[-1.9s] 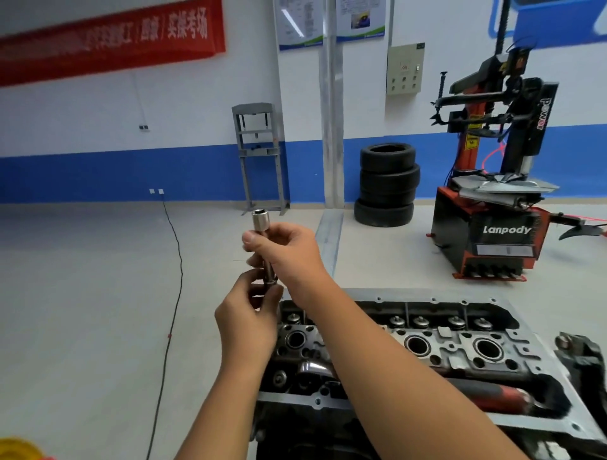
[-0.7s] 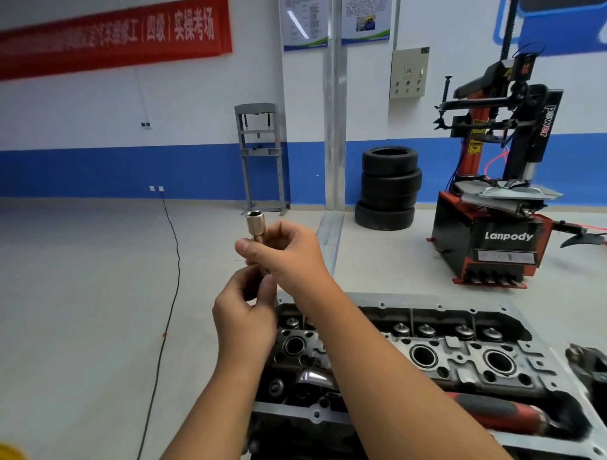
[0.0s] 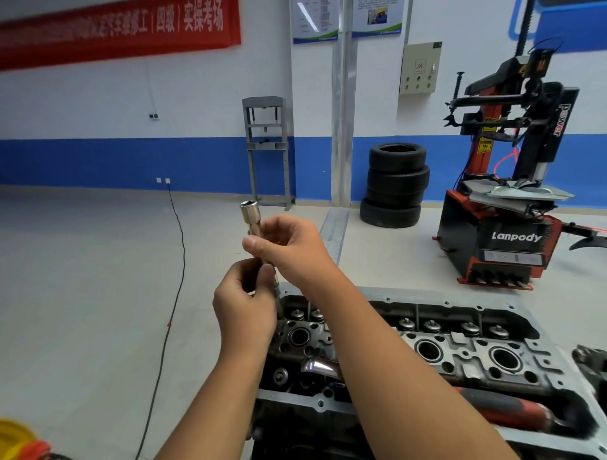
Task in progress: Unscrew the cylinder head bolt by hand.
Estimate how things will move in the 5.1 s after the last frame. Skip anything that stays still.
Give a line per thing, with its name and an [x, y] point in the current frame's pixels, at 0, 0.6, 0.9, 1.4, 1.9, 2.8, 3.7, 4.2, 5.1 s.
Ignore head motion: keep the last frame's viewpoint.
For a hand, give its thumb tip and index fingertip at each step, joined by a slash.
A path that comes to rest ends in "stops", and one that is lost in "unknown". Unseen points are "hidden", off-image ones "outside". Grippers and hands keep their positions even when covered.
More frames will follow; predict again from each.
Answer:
chrome socket extension bar: [256, 233] [260, 231] [258, 234] [263, 232] [263, 231] [264, 231] stops
left hand: [264, 263]/[269, 261] [271, 261]/[274, 262] [263, 261]/[279, 264] [265, 261]/[284, 253] [260, 264]/[280, 268] [273, 260]/[280, 266] [280, 264]/[274, 264] [282, 263]/[277, 263] [286, 272]/[274, 259]
right hand: [244, 240]/[250, 236] [251, 239]/[258, 232] [254, 236]/[248, 237] [255, 227]/[247, 235] [259, 229]/[256, 232] [251, 233]/[261, 233] [252, 231]/[260, 231] stops

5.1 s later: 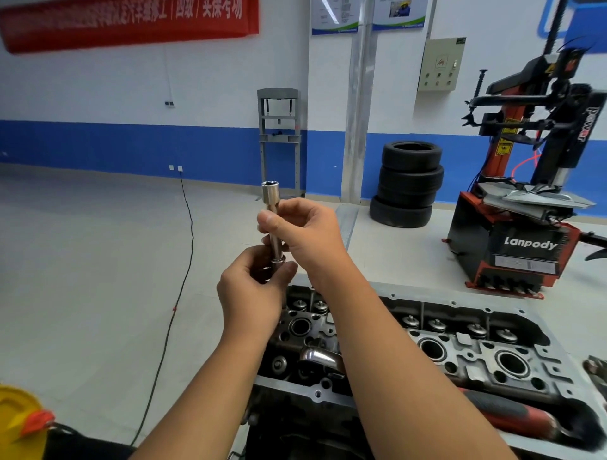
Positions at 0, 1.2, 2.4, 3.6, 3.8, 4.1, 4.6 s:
long chrome bit socket: [279, 268] hidden [287, 278] [283, 281] [277, 264] [283, 284] [284, 282]
left hand: [291, 262]/[280, 247] [287, 251]/[286, 246] [280, 252]/[294, 261] [277, 255]/[283, 245] [285, 253]/[279, 247] [278, 253]/[282, 244] [278, 251]/[288, 243]
right hand: [261, 215]/[268, 214] [264, 212]/[280, 217] [262, 219]/[275, 220] [266, 213]/[265, 213] [259, 219]/[269, 216] [268, 212]/[263, 216] [263, 215]/[263, 219]

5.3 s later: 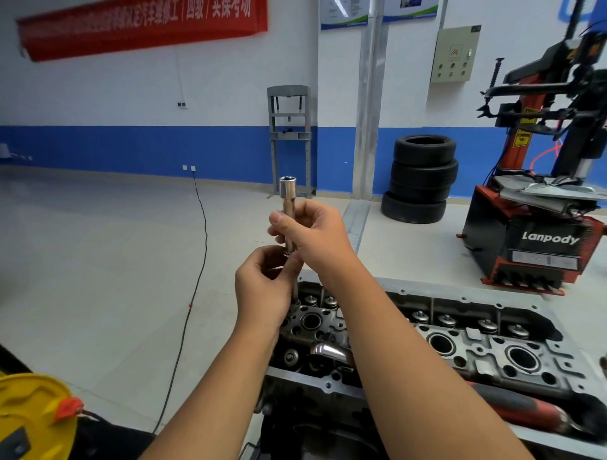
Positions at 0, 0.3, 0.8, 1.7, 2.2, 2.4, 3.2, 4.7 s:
long chrome bit socket: [291, 261] [295, 275] [293, 274] [293, 272] [295, 274] [289, 260] [295, 274] [291, 259]
left hand: [296, 248]/[293, 249] [288, 249]/[294, 245] [284, 244]/[298, 244] [284, 244]/[300, 243] [284, 250]/[299, 238] [292, 252]/[289, 241] [284, 246]/[300, 237] [296, 250]/[291, 245]

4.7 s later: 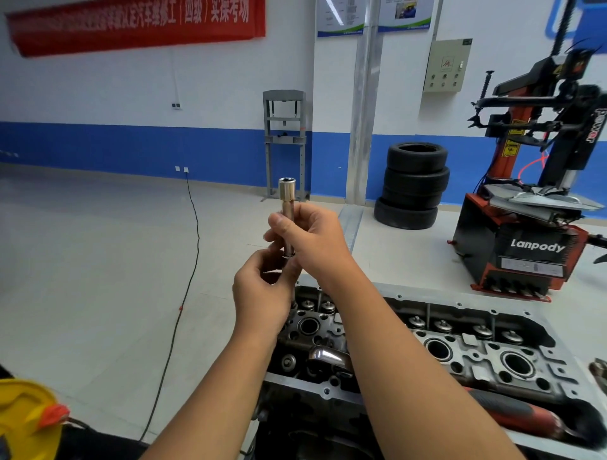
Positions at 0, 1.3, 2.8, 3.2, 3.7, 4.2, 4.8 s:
chrome socket extension bar: [288, 216] [286, 215] [283, 216] [285, 213] [280, 218] [288, 215] [269, 223]
left hand: [294, 254]/[289, 249] [293, 256]/[286, 250] [297, 259]/[283, 247] [281, 257]/[292, 240] [280, 266]/[289, 259] [293, 259]/[291, 259] [297, 271]/[293, 273]
right hand: [272, 219]/[274, 224] [273, 214]/[275, 214] [274, 213]/[276, 216] [283, 206]/[278, 213] [274, 209]/[268, 219] [281, 204]/[277, 214] [259, 227]/[274, 228]

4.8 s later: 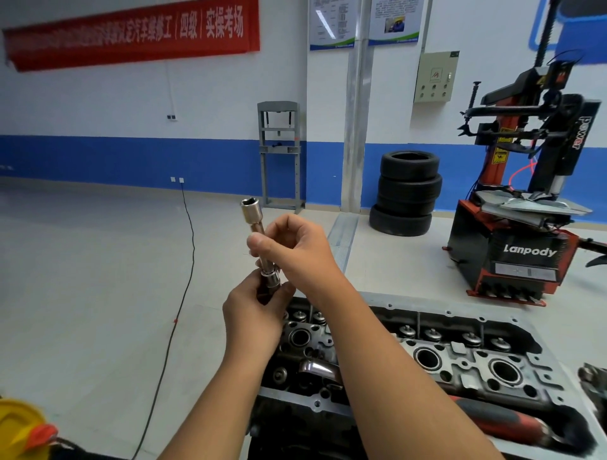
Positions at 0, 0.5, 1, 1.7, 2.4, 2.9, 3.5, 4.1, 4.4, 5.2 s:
chrome socket extension bar: [260, 235] [265, 231] [277, 227] [273, 228] [273, 228] [278, 230] [271, 230] [262, 221] [278, 219] [325, 132]
long chrome bit socket: [272, 283] [274, 279] [279, 273] [279, 275] [282, 278] [280, 276] [276, 277] hidden hidden [296, 226]
left hand: [288, 282]/[284, 285] [283, 274]/[279, 272] [281, 272]/[287, 258] [279, 278]/[281, 269] [272, 273]/[288, 273] [280, 278]/[286, 267] [289, 278]/[280, 274] [276, 281]/[276, 276] [206, 283]/[216, 282] [291, 292]/[301, 288]
right hand: [249, 240]/[264, 241] [257, 232]/[263, 236] [265, 226]/[267, 231] [266, 224]/[264, 224] [270, 224]/[265, 231] [268, 222]/[263, 230] [264, 228]/[270, 227] [257, 224]/[257, 247] [271, 210]/[270, 252] [339, 97]/[314, 156]

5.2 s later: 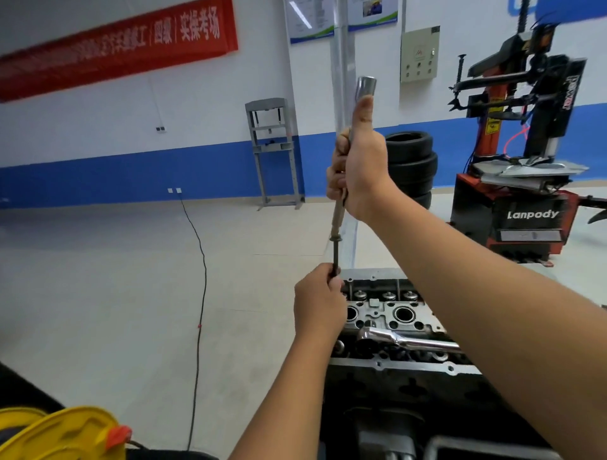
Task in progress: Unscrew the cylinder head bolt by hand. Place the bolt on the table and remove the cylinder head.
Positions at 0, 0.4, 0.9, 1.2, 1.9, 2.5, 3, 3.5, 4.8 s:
chrome socket extension bar: [358, 128] [531, 130] hidden hidden hidden outside [408, 228] [421, 282] outside
long chrome bit socket: [339, 214] [499, 238] hidden hidden hidden hidden hidden [395, 317] outside
long dark cylinder head bolt: [336, 266] [403, 220] hidden hidden hidden hidden hidden hidden hidden
ratchet wrench with red handle: [446, 347] [446, 347] [446, 347] [446, 347] [446, 347] [446, 347] [446, 347] [446, 347] outside
left hand: [332, 276]/[339, 271] [403, 238]/[414, 232] outside unknown
right hand: [366, 96]/[350, 151] [487, 113]/[503, 145] unknown

